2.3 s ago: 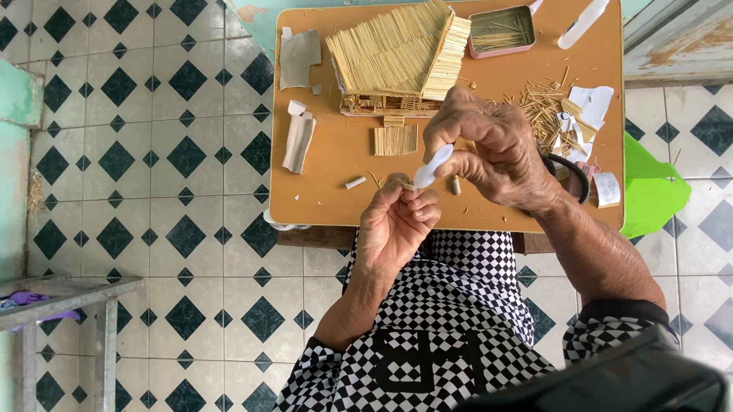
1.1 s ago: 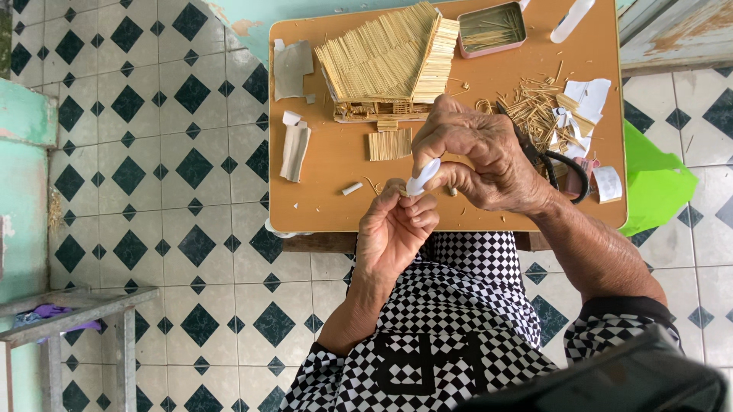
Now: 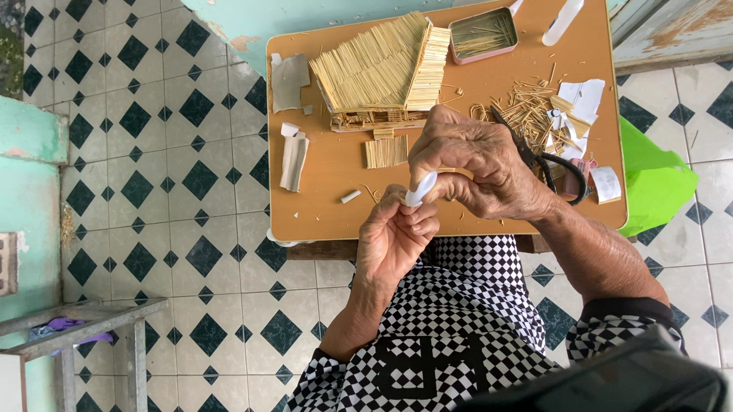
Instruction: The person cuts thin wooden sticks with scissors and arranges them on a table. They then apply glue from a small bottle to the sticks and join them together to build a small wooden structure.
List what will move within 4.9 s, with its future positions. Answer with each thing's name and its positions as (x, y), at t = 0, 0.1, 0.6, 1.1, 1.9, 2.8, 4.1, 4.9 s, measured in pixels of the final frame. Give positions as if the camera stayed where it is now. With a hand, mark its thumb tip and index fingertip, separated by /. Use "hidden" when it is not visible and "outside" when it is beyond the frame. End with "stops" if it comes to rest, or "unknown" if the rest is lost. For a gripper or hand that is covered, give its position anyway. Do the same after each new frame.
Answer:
small white glue bottle: (420, 190) (421, 188) (422, 177) (419, 180) (420, 190) (416, 197) (409, 207) (433, 148)
left hand: (397, 197)/(399, 199) (396, 198)/(398, 199) (397, 198)/(397, 201) (393, 200)/(392, 205) stops
right hand: (419, 197)/(410, 183) (418, 194)/(410, 183) (421, 174)/(416, 165) (417, 181)/(422, 164) (418, 193)/(418, 182) (413, 204)/(412, 198) (405, 216)/(406, 205) (436, 132)/(430, 129)

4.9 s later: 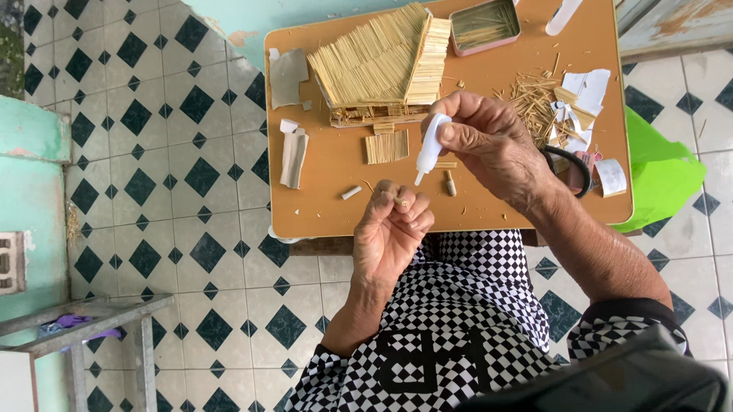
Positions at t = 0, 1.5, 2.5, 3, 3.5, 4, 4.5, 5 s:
small white glue bottle: (432, 144) (497, 124) outside outside hidden hidden hidden hidden
thin wooden stick piece: (403, 203) (406, 184) hidden hidden hidden hidden hidden hidden
left hand: (391, 195)/(387, 202) (392, 183)/(390, 178) (434, 177)/(428, 177) (436, 166)/(435, 163) (425, 151)/(422, 147) (445, 155)/(445, 158) (454, 156)/(454, 158) (466, 156)/(468, 156)
right hand: (434, 128)/(429, 125) (508, 113)/(507, 95) outside outside unknown

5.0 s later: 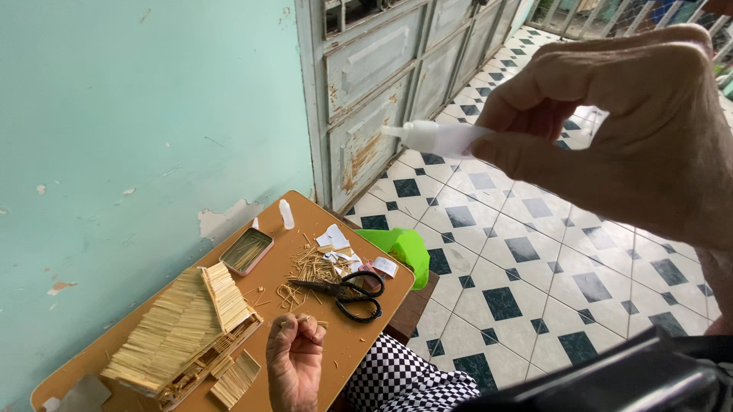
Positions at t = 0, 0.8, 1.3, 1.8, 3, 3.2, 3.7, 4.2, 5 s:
small white glue bottle: (440, 138) (477, 88) (367, 162) (282, 270) (275, 269) stops
tall translucent glue bottle with blue label: (286, 214) (286, 214) (286, 214) (286, 214) (285, 200) (274, 213) (270, 253) (233, 259) (242, 267)
thin wooden stick piece: hidden hidden hidden (224, 378) (257, 349) (260, 346) (270, 353) (265, 364) (288, 341)
left hand: (292, 324)/(293, 322) (298, 313)/(300, 315) (257, 322)/(256, 332) (234, 371)/(224, 378) (257, 347)/(251, 354) (262, 345)/(258, 350) (271, 351)/(266, 352) (266, 365)/(263, 365) (281, 347)/(280, 350)
right hand: (457, 144)/(483, 133) (501, 84)/(525, 75) (374, 162)/(390, 153) (288, 268)/(290, 265) (283, 213)/(283, 199) (297, 252)/(293, 238) (314, 312)/(295, 295) (302, 305)/(281, 302) (307, 284)/(297, 283)

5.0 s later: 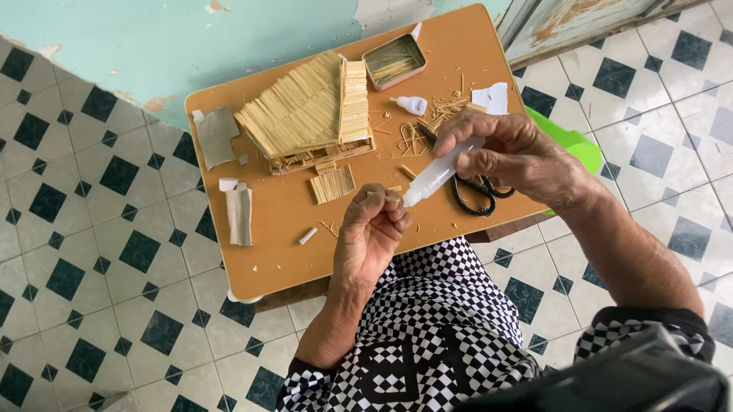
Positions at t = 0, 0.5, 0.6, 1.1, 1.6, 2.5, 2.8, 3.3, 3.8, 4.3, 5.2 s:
tall translucent glue bottle with blue label: hidden (360, 198) (367, 189) (306, 190) (249, 187) (329, 149) (344, 135) (351, 140) (363, 148) (381, 144) (394, 149)
thin wooden stick piece: (391, 195) (386, 193) (384, 193) (371, 197) (373, 195) (374, 202) stops
left hand: (382, 196)/(379, 198) (369, 196)/(367, 199) (365, 196)/(363, 201) (361, 195)/(359, 199) (364, 192)/(363, 197) (367, 203)/(372, 206) stops
right hand: (449, 160)/(438, 152) (445, 155)/(439, 128) (450, 147)/(435, 127) (424, 150)/(426, 119) (410, 142)/(403, 116) (404, 143)/(385, 112) (400, 140)/(380, 110) (398, 144)/(376, 112) (396, 149)/(371, 114) (396, 148)/(372, 119) (396, 156)/(363, 129)

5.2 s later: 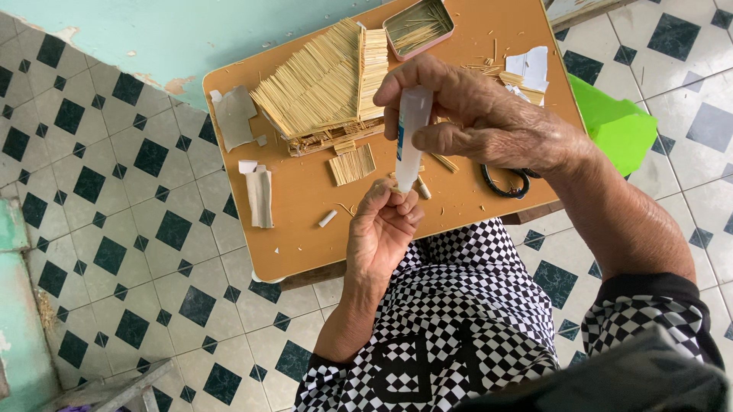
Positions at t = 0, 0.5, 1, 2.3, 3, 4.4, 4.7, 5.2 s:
tall translucent glue bottle with blue label: (411, 135) (401, 141) (398, 144) (400, 144) (394, 148) stops
right hand: (417, 138)/(380, 108) (410, 146)/(367, 113) (407, 147)/(366, 118) (424, 145)/(368, 128) (418, 150)/(365, 136) (408, 153)/(362, 137) (411, 155)/(364, 140) (406, 151)/(362, 136)

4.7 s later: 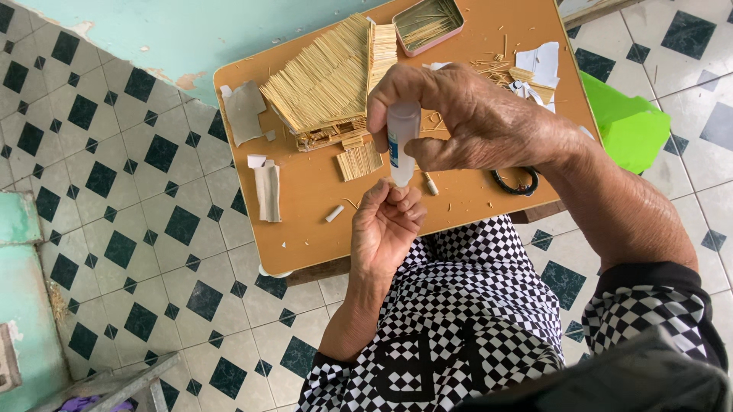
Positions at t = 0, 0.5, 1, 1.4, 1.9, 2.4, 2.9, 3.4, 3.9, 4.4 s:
tall translucent glue bottle with blue label: (402, 141) (401, 138) (402, 138) (400, 139) (399, 136) (402, 132) (402, 130) (402, 129) (426, 121) (461, 139)
thin wooden stick piece: (396, 187) (395, 185) (396, 185) (396, 184) (395, 183) (396, 181) (395, 179) (396, 182) (383, 168) (398, 168)
left hand: (384, 182)/(389, 187) (385, 182)/(388, 190) (384, 181)/(387, 191) (384, 182)/(387, 188) (384, 178)/(386, 190) (386, 177)/(388, 188) (386, 177)/(385, 188) (386, 178)/(387, 188) (387, 174)/(383, 172) (400, 168)/(393, 169)
right hand: (421, 145)/(374, 129) (416, 140)/(372, 125) (420, 142)/(375, 129) (417, 143)/(372, 129) (417, 140)/(372, 125) (418, 136)/(375, 119) (420, 134)/(377, 119) (414, 132)/(379, 115) (440, 111)/(434, 95) (480, 131)/(472, 116)

